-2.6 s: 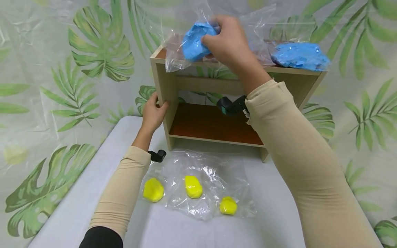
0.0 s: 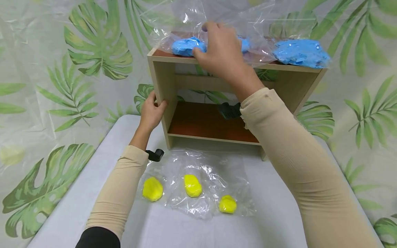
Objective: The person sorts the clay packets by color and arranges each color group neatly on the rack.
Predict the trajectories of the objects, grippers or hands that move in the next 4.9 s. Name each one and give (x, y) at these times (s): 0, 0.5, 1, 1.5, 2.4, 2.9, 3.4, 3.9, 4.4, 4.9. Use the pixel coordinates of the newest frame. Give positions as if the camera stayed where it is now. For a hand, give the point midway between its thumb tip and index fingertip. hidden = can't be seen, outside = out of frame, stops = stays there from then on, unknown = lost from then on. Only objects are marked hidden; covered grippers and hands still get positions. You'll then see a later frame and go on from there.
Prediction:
right hand: (201, 38) (210, 82) (225, 128) (228, 156) (232, 188) (245, 189) (248, 188) (249, 188) (238, 198) (239, 196)

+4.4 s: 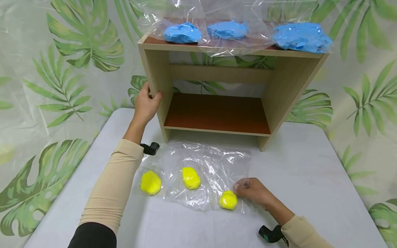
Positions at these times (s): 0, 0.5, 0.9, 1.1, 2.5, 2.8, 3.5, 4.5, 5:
small yellow clay in clear bag: (228, 200) (229, 198) (230, 194) (228, 195) (231, 191) (234, 187) (244, 170) (243, 137) (243, 123)
right hand: (237, 190) (238, 187) (235, 187) (232, 190) (232, 186) (235, 182) (245, 167) (247, 132) (249, 118)

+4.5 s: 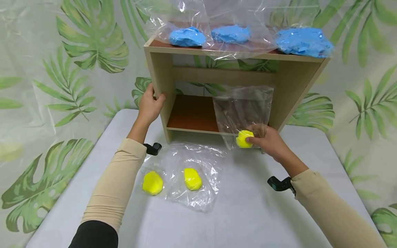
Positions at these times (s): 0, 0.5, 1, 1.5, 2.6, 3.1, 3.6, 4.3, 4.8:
small yellow clay in clear bag: (245, 138) (245, 125) (245, 123) (245, 126) (242, 125) (241, 125) (247, 124) stops
right hand: (249, 134) (251, 120) (256, 116) (259, 115) (241, 125) (241, 125) (247, 124) (236, 135) (220, 163)

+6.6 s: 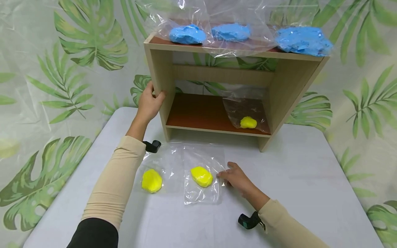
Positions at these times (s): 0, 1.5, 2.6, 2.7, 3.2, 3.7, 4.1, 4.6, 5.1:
oval yellow clay in clear bag: (202, 176) (207, 185) (218, 161) (219, 159) (216, 145) (210, 129) (209, 121) (208, 115) (207, 114)
right hand: (225, 168) (213, 183) (226, 159) (226, 157) (223, 143) (217, 127) (218, 118) (219, 111) (219, 109)

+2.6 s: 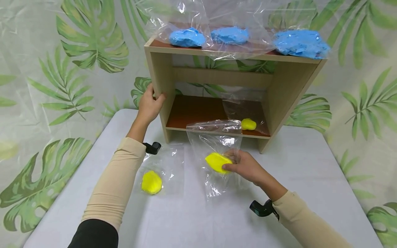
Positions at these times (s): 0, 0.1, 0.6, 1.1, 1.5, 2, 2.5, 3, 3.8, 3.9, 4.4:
oval yellow clay in clear bag: (218, 163) (219, 160) (215, 147) (209, 131) (208, 123) (208, 116) (207, 116) (214, 115) (216, 112) stops
right hand: (225, 161) (226, 159) (223, 145) (217, 128) (217, 120) (219, 112) (219, 111) (227, 113) (234, 104) (234, 102) (230, 104)

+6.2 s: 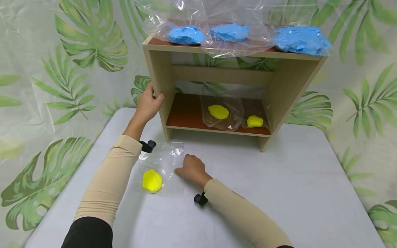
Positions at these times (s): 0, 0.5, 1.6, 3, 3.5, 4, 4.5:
round yellow clay in clear bag: (152, 180) (152, 180) (184, 179) (194, 175) (196, 173) (199, 171) (212, 169)
right hand: (184, 168) (185, 167) (197, 172) (198, 174) (199, 169) (204, 166) (217, 163)

